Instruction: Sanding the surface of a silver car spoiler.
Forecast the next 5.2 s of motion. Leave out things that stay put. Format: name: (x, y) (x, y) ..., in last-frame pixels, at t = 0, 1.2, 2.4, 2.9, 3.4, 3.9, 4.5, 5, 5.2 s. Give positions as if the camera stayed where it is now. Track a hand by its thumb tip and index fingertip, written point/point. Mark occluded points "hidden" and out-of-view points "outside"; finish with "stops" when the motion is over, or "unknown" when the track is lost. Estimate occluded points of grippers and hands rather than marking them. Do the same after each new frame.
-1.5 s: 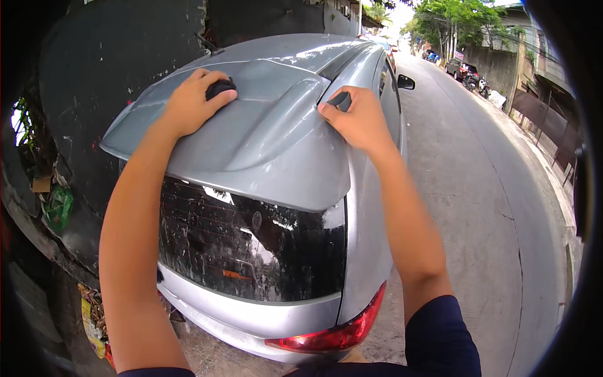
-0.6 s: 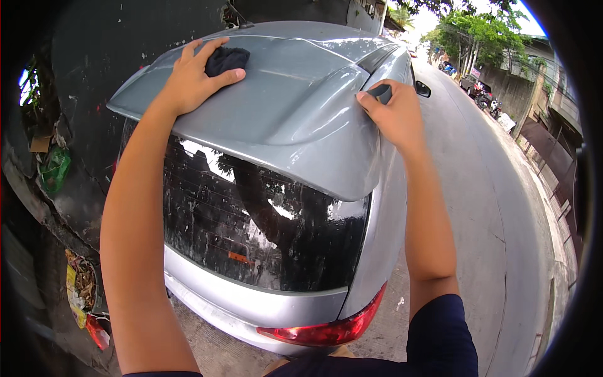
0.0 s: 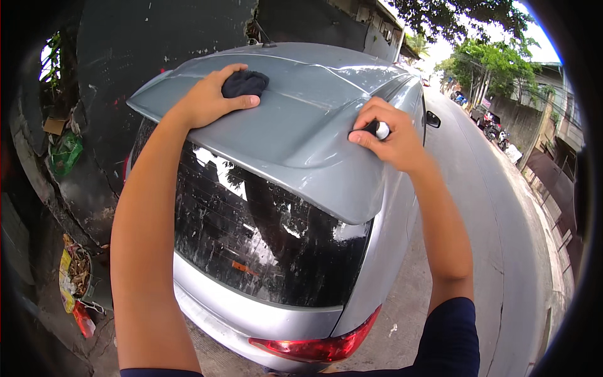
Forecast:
folded dark sandpaper: (376, 129) (330, 138) (355, 146) (374, 121) (352, 108) (327, 105) (314, 130) (273, 121) (299, 133)
right hand: (346, 140)/(356, 132) (295, 162)/(315, 146) (324, 147)/(340, 140) (340, 130)/(352, 120) (328, 118)/(345, 116) (303, 139)/(314, 124) (294, 152)/(318, 145) (261, 145)/(286, 136) (264, 155)/(290, 145)

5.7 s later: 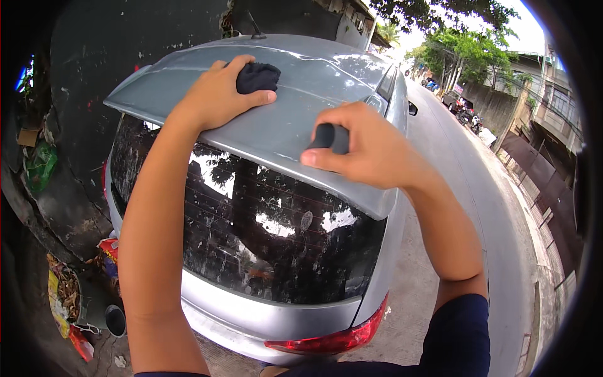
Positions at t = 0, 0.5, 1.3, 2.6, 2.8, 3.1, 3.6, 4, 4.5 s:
dark navy cloth: (257, 78) (265, 75) (272, 78) (248, 83) (248, 83) (248, 83) (248, 83) (248, 83) (245, 74)
folded dark sandpaper: (330, 139) (297, 130) (337, 148) (354, 173) (370, 171) (337, 159) (393, 102) (334, 114) (380, 90)
left hand: (275, 97)/(251, 59) (278, 96)/(253, 58) (281, 100)/(256, 60) (290, 199)/(292, 146) (312, 206)/(323, 157) (264, 180)/(279, 144) (329, 213)/(336, 159) (306, 162)/(299, 120) (266, 75)/(233, 70)
right hand: (302, 158)/(319, 147) (280, 161)/(303, 146) (293, 164)/(315, 151) (335, 171)/(352, 167) (343, 174)/(358, 172) (323, 161)/(342, 152) (361, 106)/(369, 104) (339, 107)/(348, 101) (356, 97)/(361, 94)

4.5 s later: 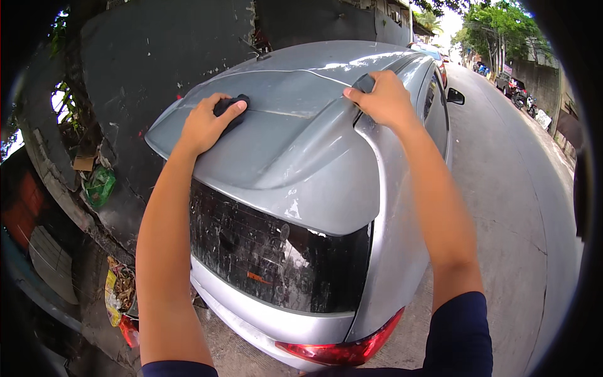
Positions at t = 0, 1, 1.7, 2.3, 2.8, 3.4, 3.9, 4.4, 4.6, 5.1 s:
dark navy cloth: (230, 107) (221, 113) (220, 114) (220, 120) stops
folded dark sandpaper: (363, 85) (310, 125) (306, 134) (402, 140) (414, 229) (442, 267) (431, 241) (402, 109) (342, 99) (342, 106)
left hand: (243, 104)/(226, 103) (238, 114)/(215, 108) (239, 114)/(215, 109) (302, 171)/(299, 119) (324, 134)/(331, 107) (343, 206)/(293, 167) (350, 176)/(314, 146) (351, 222)/(332, 202) (353, 216)/(320, 215) (367, 213)/(327, 212)
right hand: (333, 101)/(347, 95) (307, 122)/(322, 120) (336, 93)/(347, 98) (388, 125)/(393, 136) (406, 224)/(404, 226) (437, 265)/(436, 263) (425, 244)/(422, 242) (389, 121)/(394, 107) (338, 114)/(339, 94) (327, 132)/(327, 114)

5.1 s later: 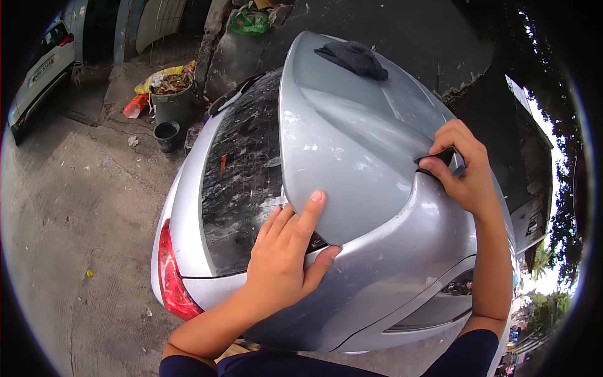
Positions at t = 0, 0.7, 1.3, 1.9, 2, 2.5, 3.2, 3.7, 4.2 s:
folded dark sandpaper: (439, 158) (377, 110) (399, 129) (411, 155) (398, 141) (383, 130) (440, 159) (444, 161) (466, 171)
left hand: (336, 249)/(316, 189) (331, 248)/(317, 191) (334, 246)/(322, 191) (325, 246)/(312, 192) (330, 246)/(319, 192) (321, 244)/(315, 193) (315, 246)/(305, 190) (317, 245)/(302, 188) (315, 245)/(298, 187)
right hand: (405, 156)/(423, 146) (364, 131)/(385, 119) (372, 136)/(389, 124) (378, 153)/(398, 144) (364, 142)/(381, 127) (371, 140)/(389, 128) (422, 165)/(442, 156) (418, 164)/(440, 157) (441, 171)/(458, 165)

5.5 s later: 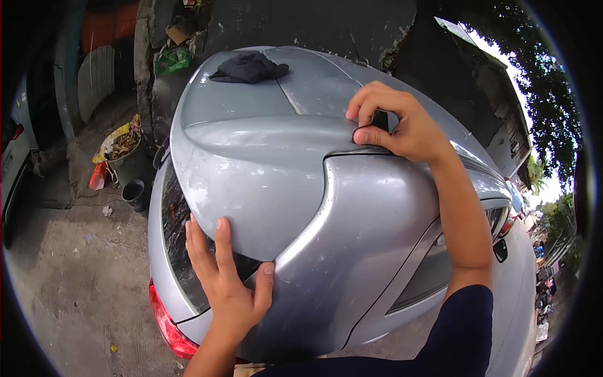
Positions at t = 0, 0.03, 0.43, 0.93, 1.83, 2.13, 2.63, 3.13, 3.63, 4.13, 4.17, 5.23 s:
folded dark sandpaper: (379, 123) (366, 116) (346, 113) (337, 143) (387, 118) (302, 101) (384, 107) (370, 126) (367, 120) (398, 88) (393, 88) (306, 136)
left hand: (264, 259)/(217, 214) (262, 260)/(215, 216) (260, 265)/(212, 221) (264, 263)/(217, 219) (327, 203)/(333, 151) (269, 164)/(242, 108) (255, 144)/(242, 104) (259, 139)/(244, 105) unknown
right hand: (354, 140)/(366, 126) (344, 137)/(357, 123) (318, 139)/(335, 123) (319, 153)/(333, 136) (360, 123)/(379, 120) (295, 111)/(313, 101) (367, 113)/(377, 115) (354, 124)/(367, 119) (353, 118)/(368, 116) (390, 95)/(398, 79) (387, 95)/(396, 79) (306, 160)/(333, 120)

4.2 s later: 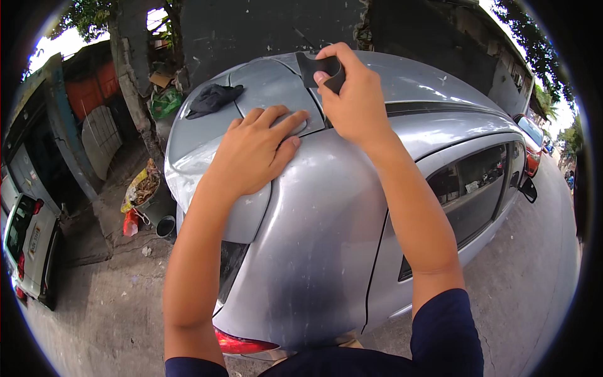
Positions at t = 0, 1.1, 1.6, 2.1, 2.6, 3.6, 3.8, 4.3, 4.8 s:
folded dark sandpaper: (319, 71) (264, 138) (258, 138) (276, 130) (326, 95) (290, 104) (282, 106) (260, 107) (269, 110)
left hand: (290, 142)/(292, 113) (245, 126)/(245, 113) (242, 128)/(243, 111) (251, 129)/(246, 107) (290, 134)/(265, 118) (271, 151)/(253, 123) (266, 151)/(249, 123) (263, 162)/(234, 129) (255, 195)/(193, 143)
right hand: (318, 78)/(318, 61) (271, 156)/(284, 117) (266, 160)/(279, 120) (285, 153)/(294, 115) (316, 103)/(330, 91) (290, 135)/(287, 107) (284, 139)/(279, 112) (264, 140)/(256, 110) (274, 133)/(268, 106)

